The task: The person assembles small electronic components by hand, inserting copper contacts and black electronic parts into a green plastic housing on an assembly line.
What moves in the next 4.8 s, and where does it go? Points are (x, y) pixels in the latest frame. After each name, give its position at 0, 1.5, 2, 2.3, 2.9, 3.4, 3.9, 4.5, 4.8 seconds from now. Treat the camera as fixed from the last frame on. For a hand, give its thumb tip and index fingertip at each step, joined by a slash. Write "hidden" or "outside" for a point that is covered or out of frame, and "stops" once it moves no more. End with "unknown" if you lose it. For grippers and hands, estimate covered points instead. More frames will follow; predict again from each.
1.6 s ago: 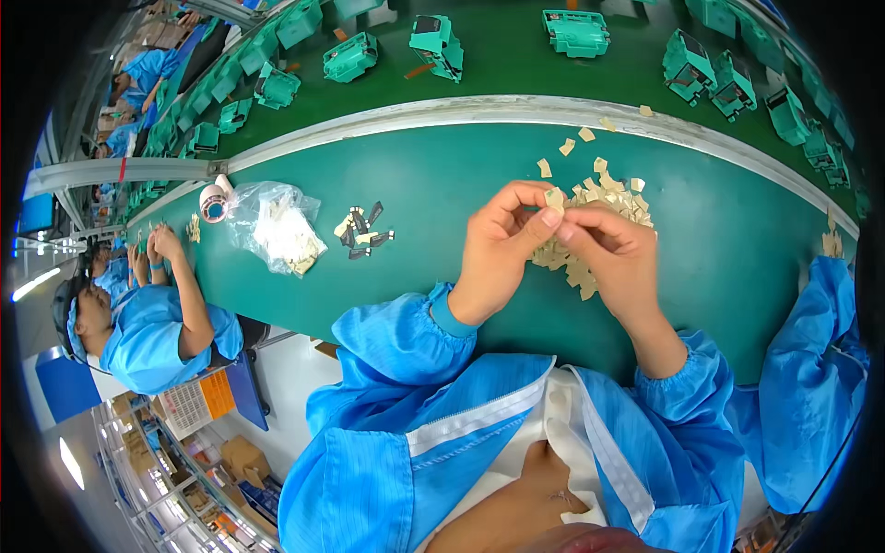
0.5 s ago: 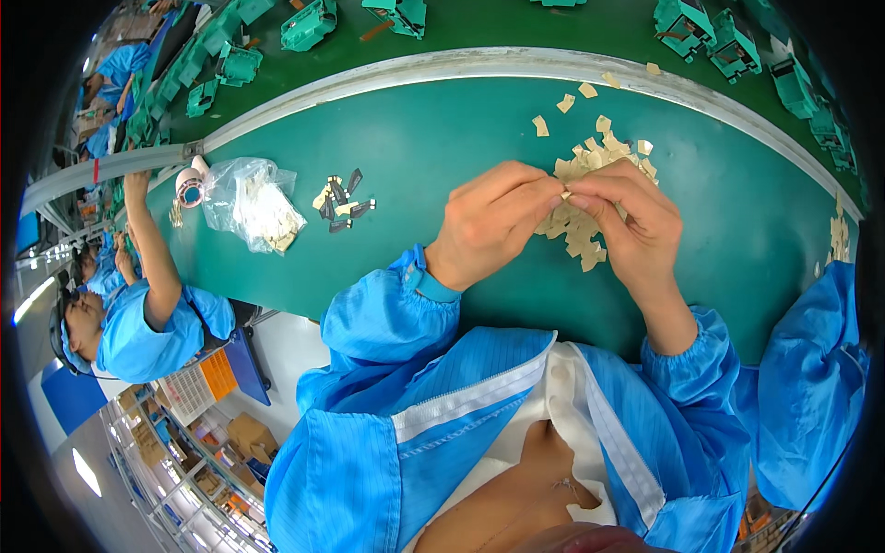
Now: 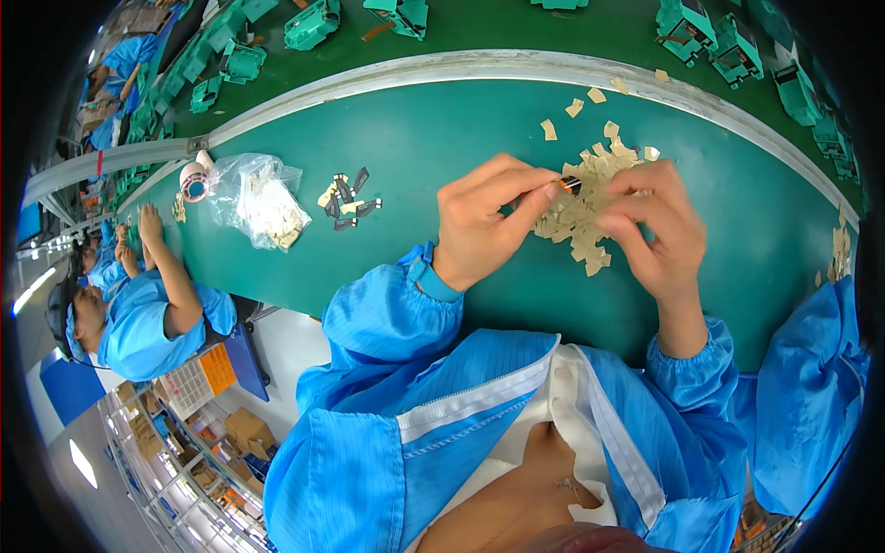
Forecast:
green plastic housing: (736, 51) (736, 51) (710, 32) (677, 101) (546, 160) (523, 139) (533, 146) stops
black flexible strip with copper contacts: (570, 182) (614, 216) (751, 13) (723, 13) (679, 170) (610, 193) stops
beige backing paper: (561, 185) (552, 202) hidden hidden hidden hidden hidden hidden hidden
left hand: (551, 190)/(554, 176) (542, 195)/(548, 202) (561, 197)/(545, 191) (567, 220)/(560, 175) (514, 174)/(556, 164) (544, 185)/(552, 149) (552, 204)/(542, 155) stops
right hand: (605, 216)/(608, 205) (613, 219)/(618, 213) (702, 38)/(756, 24) (731, 82)/(727, 29) (682, 168)/(679, 153) (594, 199)/(611, 186) stops

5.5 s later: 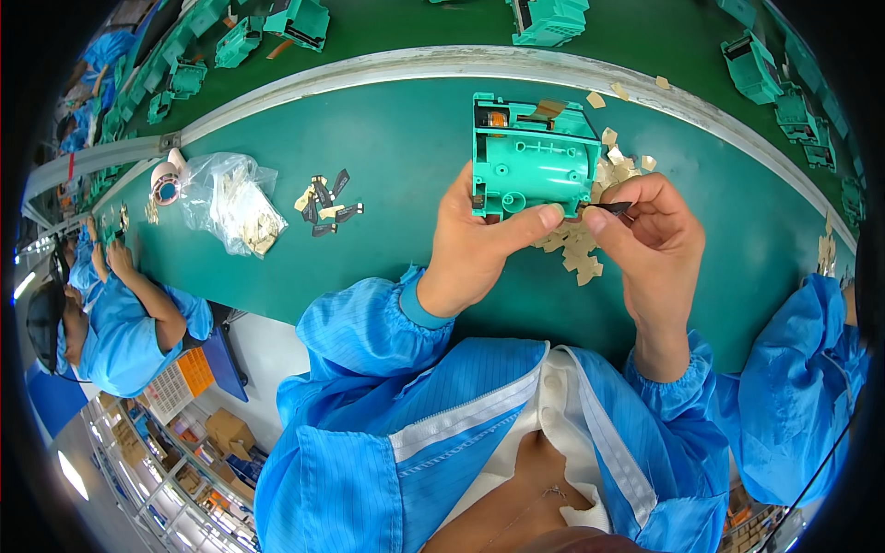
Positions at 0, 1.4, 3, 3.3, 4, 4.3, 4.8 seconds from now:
green plastic housing: (535, 158) (542, 165) (561, 177) (559, 177) (542, 165) (543, 163) (557, 168)
black flexible strip with copper contacts: (608, 207) (602, 210) (569, 215) (568, 216) (549, 205) (549, 202) (555, 206)
left hand: (553, 212)/(535, 159) (549, 211)/(551, 169) (513, 201)/(558, 185) (513, 203)/(556, 185) (505, 203)/(540, 167) (500, 201)/(541, 173) (509, 203)/(553, 176)
right hand: (590, 212)/(607, 199) (596, 220)/(603, 196) (588, 219)/(599, 211) (587, 220)/(598, 212) (595, 203)/(628, 165) (596, 211)/(614, 180) (580, 198)/(595, 199)

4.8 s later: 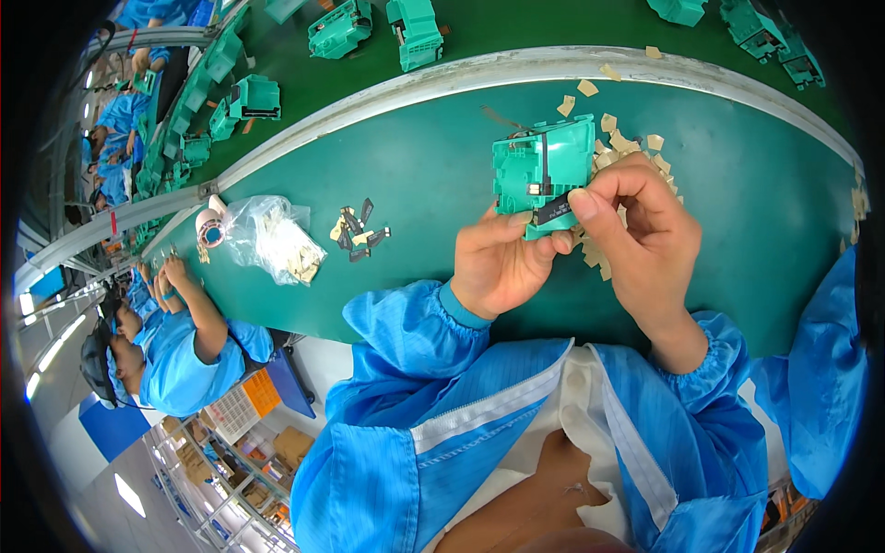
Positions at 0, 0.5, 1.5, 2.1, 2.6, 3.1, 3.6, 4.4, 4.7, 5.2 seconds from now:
green plastic housing: (543, 173) (542, 170) (533, 175) (531, 178) (538, 187) (538, 180) (538, 183) (513, 175) (410, 47) (390, 3)
green plastic housing: (415, 30) (415, 30) (415, 30) (415, 30) (415, 30) (415, 30) (415, 30) (415, 30) (415, 30) (305, 74)
left hand: (510, 213)/(549, 178) (507, 210)/(546, 175) (556, 223)/(493, 135) (563, 227)/(453, 131) (564, 240)/(459, 137) unknown
right hand: (574, 198)/(590, 195) (592, 173)/(604, 172) (596, 197)/(590, 152) (601, 196)/(601, 181) (602, 199)/(601, 189) (601, 200)/(596, 190) (604, 199)/(596, 194) (577, 195)/(573, 195) (619, 158)/(608, 161) (570, 171)/(568, 171)

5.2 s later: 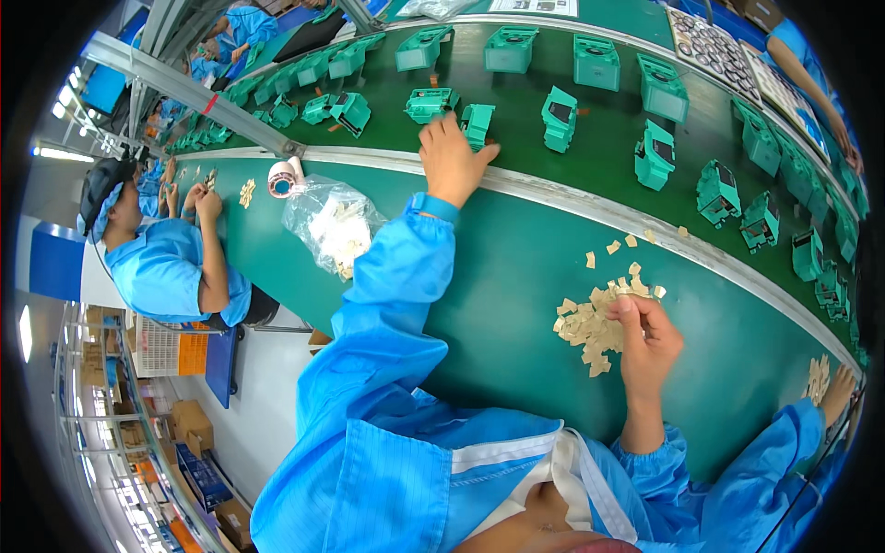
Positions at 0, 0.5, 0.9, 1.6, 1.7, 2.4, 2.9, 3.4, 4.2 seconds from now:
green plastic housing: (476, 124) (485, 109) (477, 116) (505, 124) (508, 125) (492, 135) stops
black flexible strip with copper contacts: hidden hidden hidden hidden hidden hidden hidden (544, 330) (611, 340)
left hand: (484, 136)/(447, 104) (494, 141)/(480, 111) (540, 105)/(552, 122) (500, 96)/(508, 101) (508, 94)/(518, 98) (305, 221)/(289, 196) (447, 268)/(451, 244) (520, 308)/(519, 312) (587, 338)/(608, 327)
right hand: (623, 299)/(619, 299) (617, 300)/(619, 299) (611, 302)/(613, 301) (618, 306)/(623, 306) (622, 305)/(626, 305) (609, 324)/(614, 295) (622, 319)/(625, 303) (608, 331)/(591, 316) (612, 338)/(620, 324)

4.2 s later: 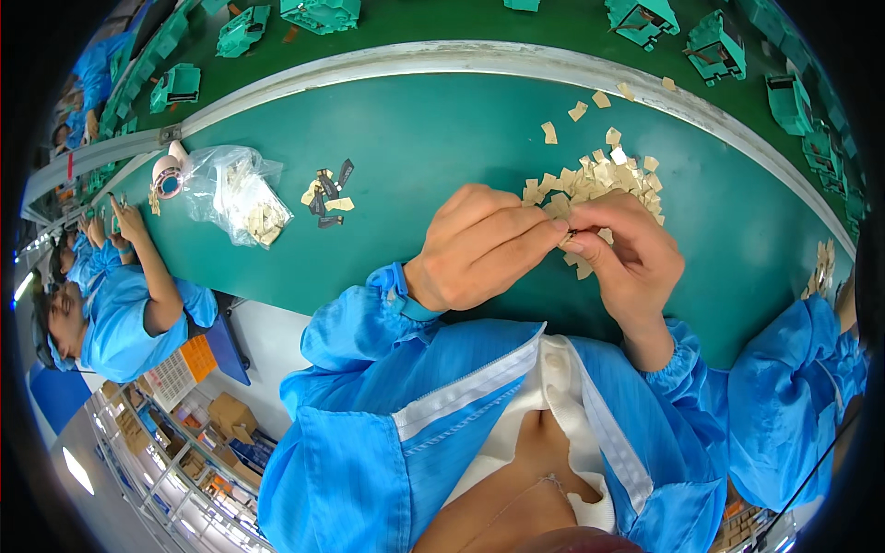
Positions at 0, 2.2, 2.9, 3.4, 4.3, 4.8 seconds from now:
black flexible strip with copper contacts: (567, 236) (440, 317) (588, 228) (594, 232) (569, 245) (600, 230)
beige backing paper: (566, 239) hidden (587, 229) (582, 229) (563, 237) (520, 232)
left hand: (536, 233)/(558, 223) (446, 327)/(466, 322) (558, 223)/(583, 207) (561, 224)/(574, 213) (553, 233)/(559, 237) (487, 231)/(474, 213)
right hand: (568, 233)/(575, 216) (717, 308)/(687, 277) (585, 242)/(588, 221) (591, 240)/(603, 229) (586, 251)/(583, 240) (611, 233)/(622, 227)

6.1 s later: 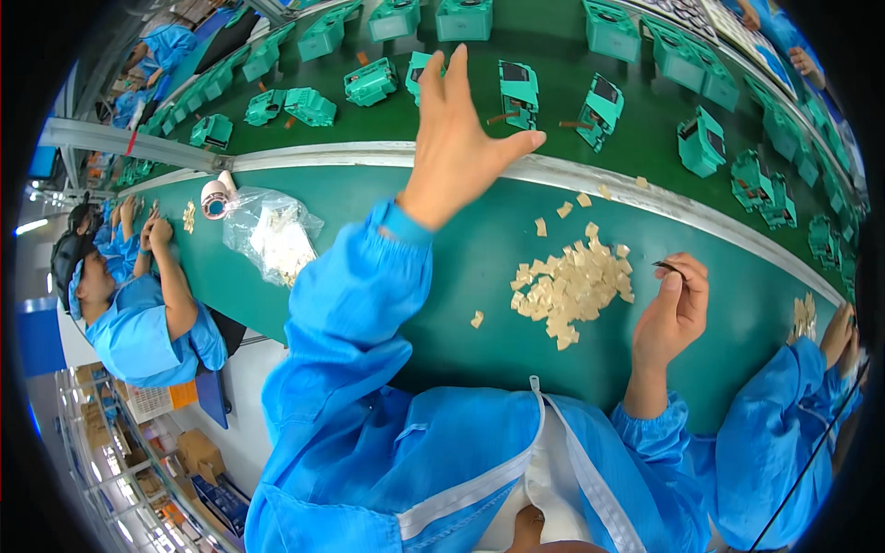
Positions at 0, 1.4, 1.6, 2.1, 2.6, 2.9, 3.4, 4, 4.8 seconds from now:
green plastic housing: (519, 94) (527, 252) stops
black flexible strip with copper contacts: (669, 268) (617, 294) (611, 290) (601, 293) (597, 293) (592, 291) (597, 297) (595, 295) (593, 288)
left hand: (530, 139)/(461, 48) (544, 279)/(541, 233) (555, 287)/(525, 232) (556, 282)/(527, 233) (554, 280)/(521, 229) (550, 282)/(518, 231) (550, 280)/(513, 224) (550, 285)/(513, 228) (552, 293)/(537, 242)
right hand: (672, 276)/(677, 266) (599, 303)/(614, 285) (593, 299)/(607, 280) (582, 299)/(596, 284) (579, 300)/(594, 288) (572, 296)/(587, 288) (575, 300)/(593, 294) (573, 301)/(589, 294) (574, 298)/(588, 287)

